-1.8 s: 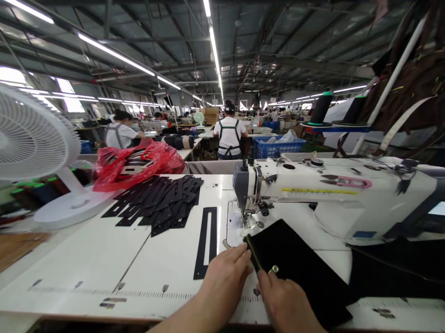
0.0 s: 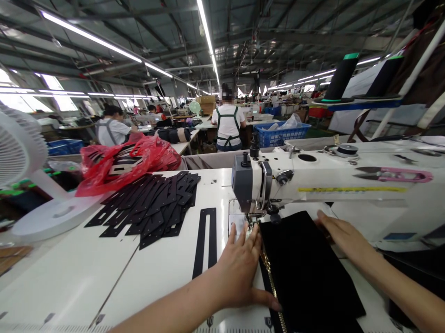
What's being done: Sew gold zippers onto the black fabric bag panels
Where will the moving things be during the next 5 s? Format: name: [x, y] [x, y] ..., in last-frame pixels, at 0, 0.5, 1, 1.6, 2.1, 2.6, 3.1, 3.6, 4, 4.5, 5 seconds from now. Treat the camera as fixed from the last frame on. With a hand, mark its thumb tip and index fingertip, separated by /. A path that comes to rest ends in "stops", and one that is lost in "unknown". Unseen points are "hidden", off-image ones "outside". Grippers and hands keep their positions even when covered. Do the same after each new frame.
black fabric panel with gold zipper: [306, 271] [303, 279] [303, 268] [296, 253] [293, 264] [297, 278] [293, 268] [290, 266] [290, 266] [292, 265] [290, 257]
black slotted zipper frame strip: [206, 242] [206, 242] [206, 242] [207, 268] [227, 269] [242, 284] [255, 269] [254, 261] [254, 262] [257, 260] [256, 258]
left hand: [286, 313]/[265, 232] [288, 314]/[265, 232] [277, 314]/[278, 310] [193, 316]/[206, 278] [210, 265]/[225, 244] [229, 288]/[242, 257] [250, 261]/[254, 251] [246, 262]/[257, 250] [243, 262]/[254, 252] [247, 260]/[252, 254] [250, 256]/[255, 249]
right hand: [314, 217]/[310, 231] [299, 246]/[289, 229] [277, 255]/[262, 233] [273, 253]/[263, 230] [270, 261]/[259, 238] [267, 274]/[254, 246] [272, 269]/[255, 242] [265, 271]/[249, 244] [259, 273]/[248, 245] [270, 270]/[251, 245] [273, 270]/[252, 247]

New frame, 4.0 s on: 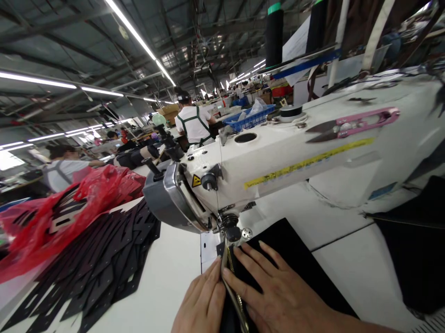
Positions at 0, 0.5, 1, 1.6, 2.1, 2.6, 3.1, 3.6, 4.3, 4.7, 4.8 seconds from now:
black fabric panel with gold zipper: [278, 277] [279, 275] [274, 268] [268, 252] [265, 248] [267, 247] [268, 251] [269, 253] [268, 250] [262, 240] [262, 239]
black slotted zipper frame strip: [233, 291] [225, 296] [206, 304] [204, 284] [199, 274] [201, 270] [206, 274] [208, 289] [205, 291] [210, 264] [210, 262]
left hand: [221, 296]/[234, 274] [224, 293]/[232, 277] [226, 286]/[234, 271] [228, 261]/[234, 248] [224, 258]/[234, 246] [226, 257]/[234, 247] [228, 257]/[235, 247] [227, 251]/[233, 248] [226, 266]/[234, 258] [229, 247]/[233, 246] [228, 246]/[233, 245]
right hand: [242, 305]/[222, 271] [257, 293]/[225, 269] [261, 291]/[226, 273] [256, 269]/[224, 251] [255, 264]/[222, 247] [257, 263]/[224, 246] [254, 268]/[224, 248] [248, 258]/[223, 241] [255, 260]/[229, 244] [247, 242]/[224, 230] [246, 240]/[225, 230]

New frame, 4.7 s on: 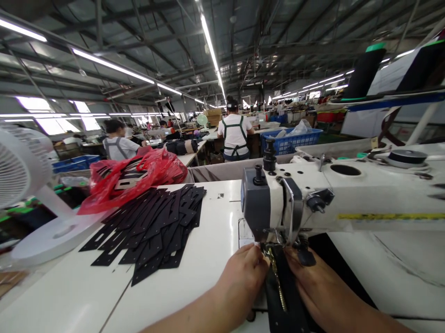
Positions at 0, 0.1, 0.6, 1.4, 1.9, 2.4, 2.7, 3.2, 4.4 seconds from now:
black fabric panel with gold zipper: [314, 276] [314, 274] [312, 273] [313, 276] [319, 276] [324, 276] [317, 268] [319, 250] [316, 246]
black slotted zipper frame strip: [280, 279] [279, 277] [278, 271] [281, 279] [278, 277] [280, 279] [279, 270] [278, 258] [275, 254]
left hand: [275, 267]/[275, 268] [274, 266]/[274, 266] [266, 287]/[274, 266] [274, 288]/[281, 277] [270, 301]/[282, 290] [279, 303]/[282, 304] [276, 289]/[276, 290] [272, 265]/[270, 266] [266, 260]/[270, 263]
right hand: [292, 270]/[269, 247] [292, 267]/[269, 247] [283, 270]/[278, 274] [285, 255]/[285, 261] [298, 283]/[284, 271] [310, 311]/[282, 294] [303, 295]/[280, 281] [294, 265]/[275, 262] [291, 255]/[278, 256]

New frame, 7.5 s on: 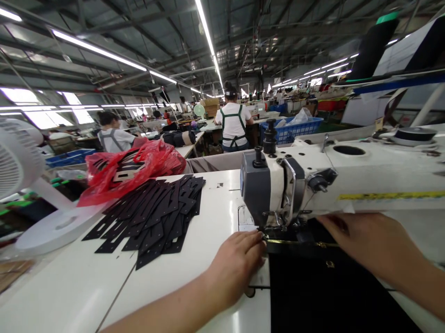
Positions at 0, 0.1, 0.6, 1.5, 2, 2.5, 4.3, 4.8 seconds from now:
black fabric panel with gold zipper: [323, 282] [315, 284] [328, 291] [327, 279] [328, 277] [325, 271] [327, 297] [328, 285]
black slotted zipper frame strip: [306, 244] [315, 246] [318, 244] [315, 235] [316, 231] [314, 230] [302, 267] [289, 292]
left hand: [263, 258]/[270, 251] [262, 254]/[270, 249] [261, 246]/[266, 249] [268, 247]/[268, 249] [263, 244]/[265, 246] [260, 241]/[264, 246] [264, 253]/[273, 254] [267, 280]/[277, 276]
right hand: [327, 236]/[326, 236] [326, 267]/[316, 263] [282, 260]/[272, 255] [284, 246]/[268, 243] [284, 243]/[269, 242] [281, 240]/[267, 238] unknown

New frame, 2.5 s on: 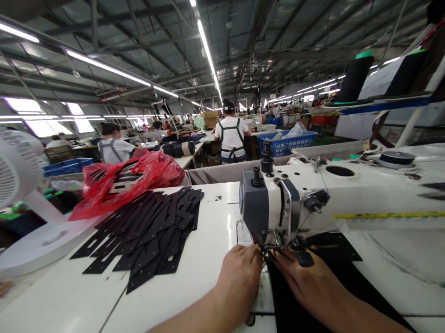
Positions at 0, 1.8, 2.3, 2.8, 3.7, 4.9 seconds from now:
black fabric panel with gold zipper: [327, 294] [330, 324] [331, 311] [328, 307] [323, 299] [326, 309]
black slotted zipper frame strip: [313, 248] [303, 290] [291, 319] [288, 316] [284, 309] [288, 320]
left hand: [259, 260]/[263, 265] [263, 274]/[273, 275] [267, 304]/[278, 300] [269, 293]/[267, 295] [273, 295]/[278, 286] [270, 319]/[281, 288]

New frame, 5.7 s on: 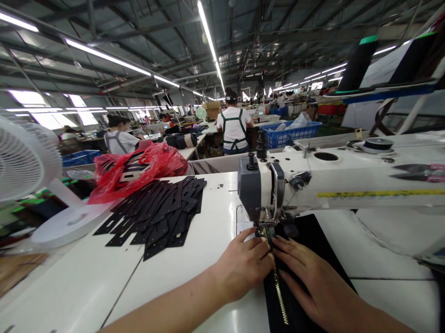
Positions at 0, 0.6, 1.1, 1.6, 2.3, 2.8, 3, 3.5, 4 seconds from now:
black fabric panel with gold zipper: [307, 270] [310, 270] [307, 257] [309, 263] [306, 258] [300, 247] [299, 243] [298, 246] [299, 248]
black slotted zipper frame strip: [278, 281] [275, 277] [269, 255] [273, 271] [272, 265] [269, 252] [270, 247] stops
left hand: [274, 256]/[272, 259] [270, 302]/[276, 285] [274, 286]/[266, 289] [273, 303]/[275, 299] [267, 287]/[271, 287] [266, 256]/[267, 257] [266, 250]/[267, 252] [270, 257]/[274, 248] [266, 261]/[272, 249]
right hand: [285, 270]/[270, 250] [302, 323]/[280, 306] [279, 275]/[286, 290] [287, 297]/[276, 265] [285, 276]/[270, 250] [279, 247]/[266, 234] [276, 237]/[267, 233] [272, 231]/[275, 236] [275, 231]/[275, 233]

